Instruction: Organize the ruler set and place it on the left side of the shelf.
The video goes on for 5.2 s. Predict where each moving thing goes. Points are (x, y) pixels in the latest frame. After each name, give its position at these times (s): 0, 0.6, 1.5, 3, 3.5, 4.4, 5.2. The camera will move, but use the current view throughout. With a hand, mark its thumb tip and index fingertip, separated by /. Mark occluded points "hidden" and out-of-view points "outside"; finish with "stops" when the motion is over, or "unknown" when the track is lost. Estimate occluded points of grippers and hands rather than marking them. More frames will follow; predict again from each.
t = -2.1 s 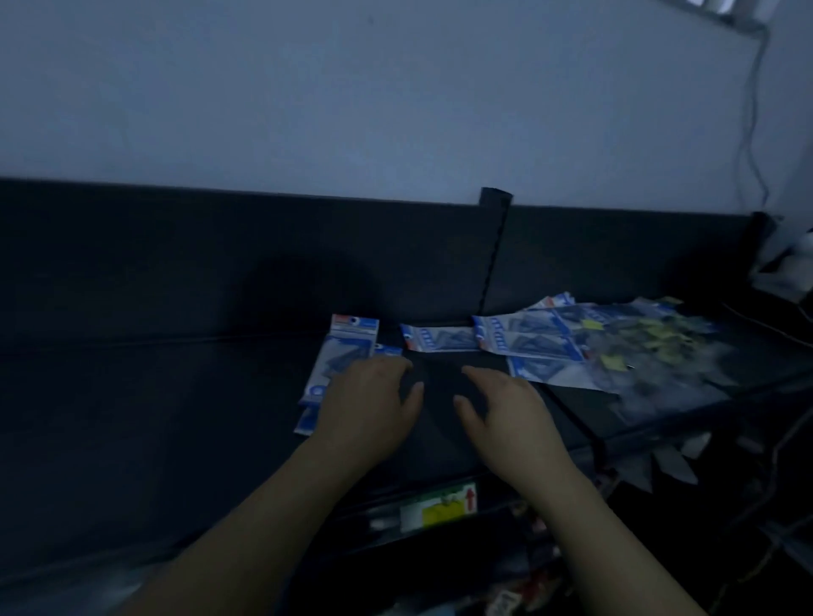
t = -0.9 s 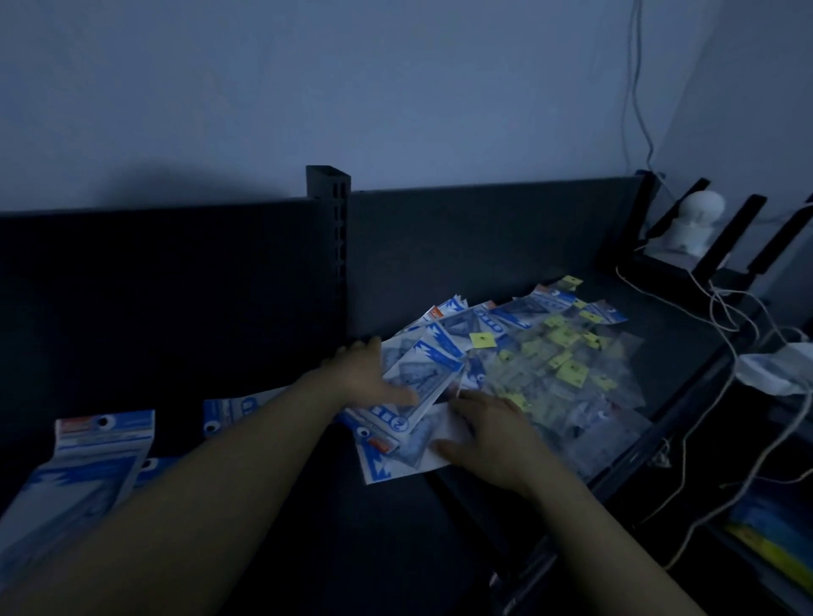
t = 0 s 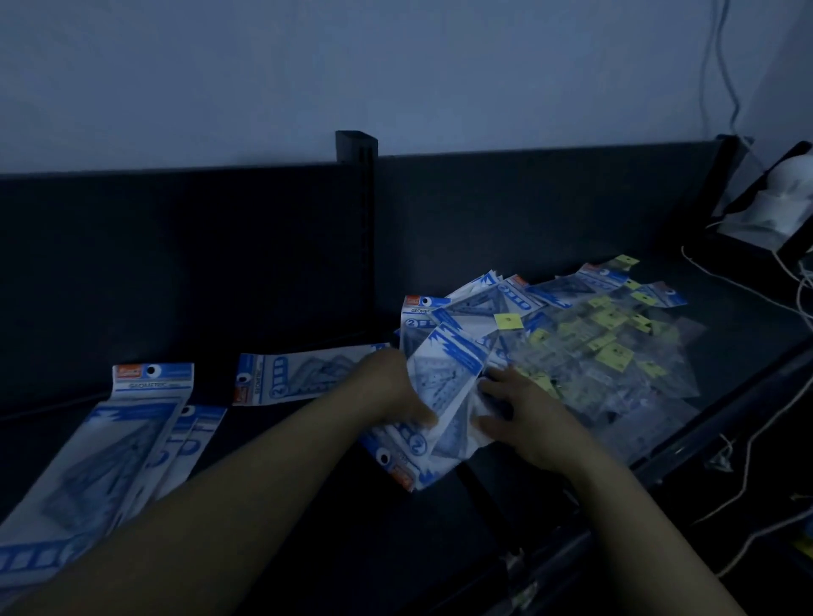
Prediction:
bunch of blue triangle ruler packs: (434, 400) (393, 396) (334, 430) (90, 504) (43, 495) (4, 473) (4, 473)
left hand: (434, 417)/(411, 386) (371, 390)/(351, 365) (310, 440)/(290, 410) outside outside (208, 418)/(226, 363) (608, 370)/(555, 323)
right hand: (479, 414)/(480, 390) (433, 418)/(428, 371) (348, 420)/(355, 372) (26, 486)/(23, 481) outside (298, 439)/(336, 375) (595, 404)/(620, 375)

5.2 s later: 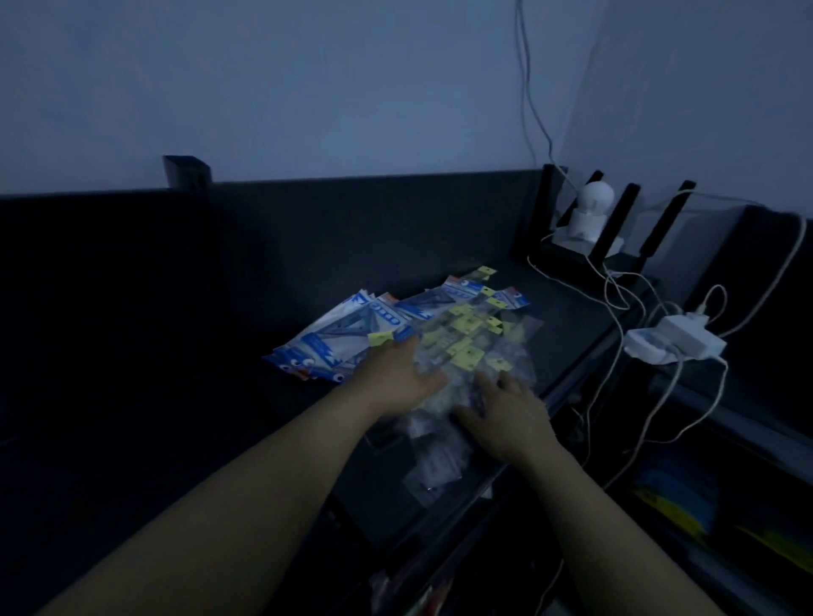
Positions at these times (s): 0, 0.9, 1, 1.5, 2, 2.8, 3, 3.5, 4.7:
bunch of clear rulers with yellow tags: (455, 368) (412, 360) (415, 361) (393, 363) (392, 376) (368, 368) (328, 378) (271, 414) (84, 474)
left hand: (457, 372)/(418, 334) (409, 376)/(373, 346) (404, 373)/(377, 359) (384, 390)/(363, 372) (372, 380)/(363, 374) (357, 364)/(360, 354) (322, 375)/(322, 363) (270, 433)/(274, 423) (96, 484)/(96, 463)
right hand: (452, 404)/(474, 374) (455, 358)/(451, 353) (442, 354)/(450, 354) (430, 363)/(451, 347) (447, 379)/(454, 381) (386, 381)/(391, 379) (358, 387)/(361, 387) (299, 437)/(297, 434) (136, 488)/(149, 481)

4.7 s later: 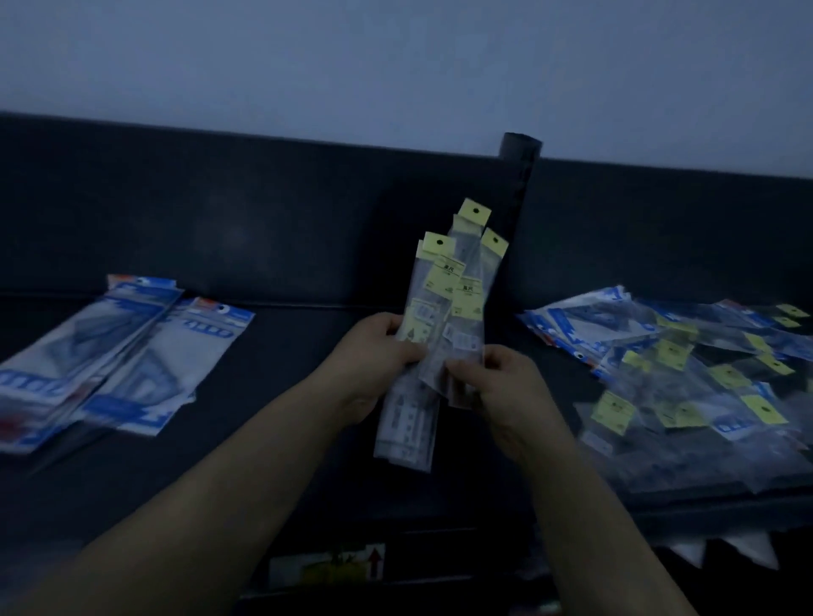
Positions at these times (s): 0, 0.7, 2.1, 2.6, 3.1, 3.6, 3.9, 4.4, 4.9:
bunch of clear rulers with yellow tags: (438, 333) outside outside outside outside hidden hidden hidden hidden
left hand: (429, 346)/(429, 333) outside outside outside outside outside (46, 460)/(127, 405) (389, 401)/(418, 376) (559, 402)/(549, 388)
right hand: (444, 361)/(450, 360) outside outside outside outside outside (95, 522)/(186, 446) (432, 458)/(475, 422) (666, 471)/(670, 466)

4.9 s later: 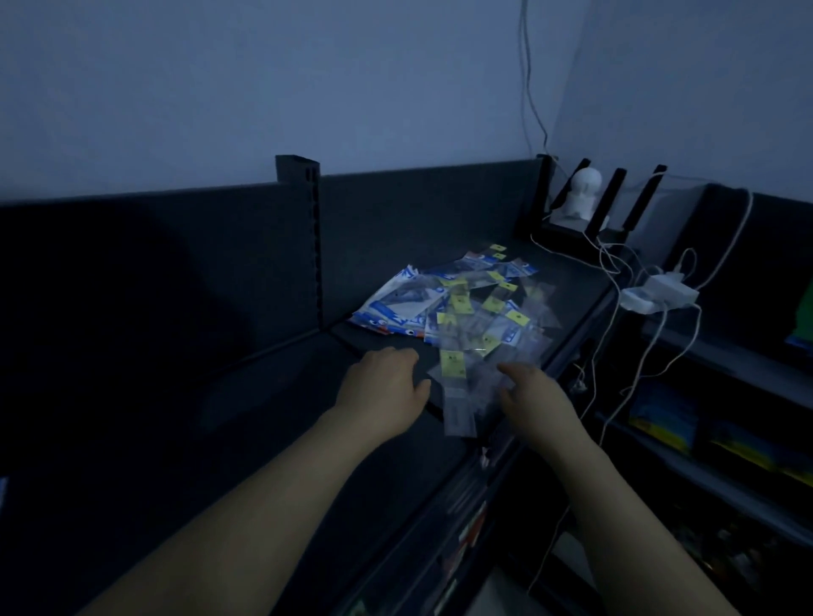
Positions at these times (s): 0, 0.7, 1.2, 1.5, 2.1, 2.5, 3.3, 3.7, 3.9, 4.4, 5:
bunch of clear rulers with yellow tags: (470, 362) (452, 362) (443, 351) (445, 354) (408, 358) (404, 345) (380, 340) (400, 309) (408, 298) (419, 310) (429, 319)
left hand: (427, 378)/(412, 370) (464, 383)/(433, 358) (442, 371)/(426, 363) (442, 384)/(413, 356) (406, 369)/(402, 372) (396, 367)/(386, 367) (377, 356)/(371, 351) (398, 327)/(391, 329) (410, 317)/(404, 315) (430, 342)/(404, 321) (427, 350)/(398, 331)
right hand: (503, 386)/(501, 381) (480, 373)/(472, 352) (493, 368)/(486, 364) (509, 351)/(491, 343) (476, 353)/(454, 344) (462, 330)/(451, 317) (459, 367)/(465, 359) (486, 313)/(483, 308) (480, 305)/(478, 296) (452, 308)/(461, 282) (451, 331)/(477, 319)

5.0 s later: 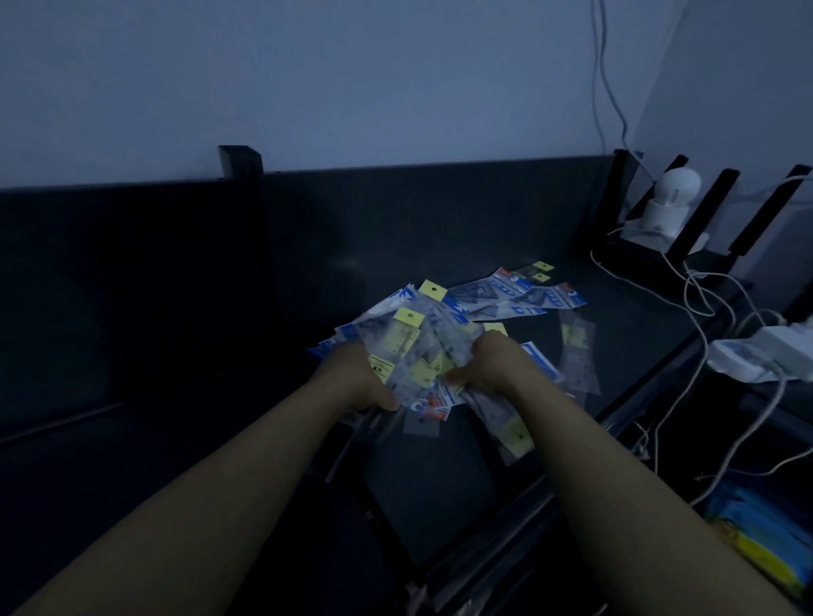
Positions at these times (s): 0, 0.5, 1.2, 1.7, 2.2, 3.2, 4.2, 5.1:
bunch of clear rulers with yellow tags: (406, 362) (420, 399) (378, 411) (121, 497) hidden hidden hidden hidden
left hand: (398, 403)/(372, 369) (410, 423)/(391, 391) (383, 404)/(389, 394) (125, 475)/(138, 463) unknown
right hand: (439, 379)/(477, 368) (448, 394)/(460, 407) (406, 397)/(413, 380) (179, 446)/(196, 404) unknown

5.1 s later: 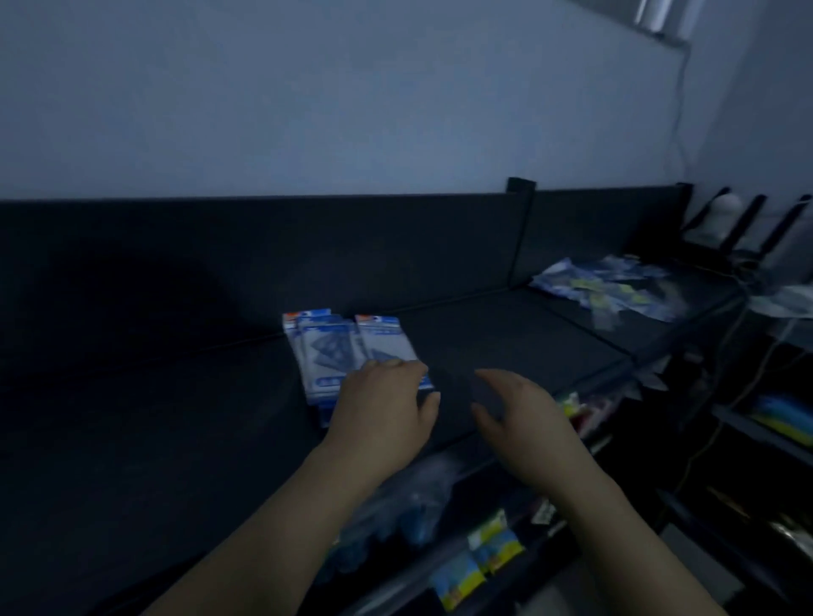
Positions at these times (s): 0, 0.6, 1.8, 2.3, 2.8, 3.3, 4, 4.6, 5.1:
small bunch of clear rulers with yellow tags: (607, 297) (607, 297) (584, 296) (593, 292) (595, 299) (589, 305) (611, 302) stops
left hand: (440, 383)/(433, 362) (583, 324)/(567, 319) (595, 313)/(588, 310) (599, 307)/(589, 298) (591, 308)/(574, 304) (602, 301)/(588, 305) (618, 297)/(611, 297) stops
right hand: (469, 398)/(474, 361) (619, 345)/(613, 330) (611, 291)/(610, 291) (612, 299)/(620, 299) (621, 299)/(625, 308) (609, 308)/(604, 308) (667, 300)/(672, 303) (671, 292)/(677, 300) (635, 298)/(644, 310)

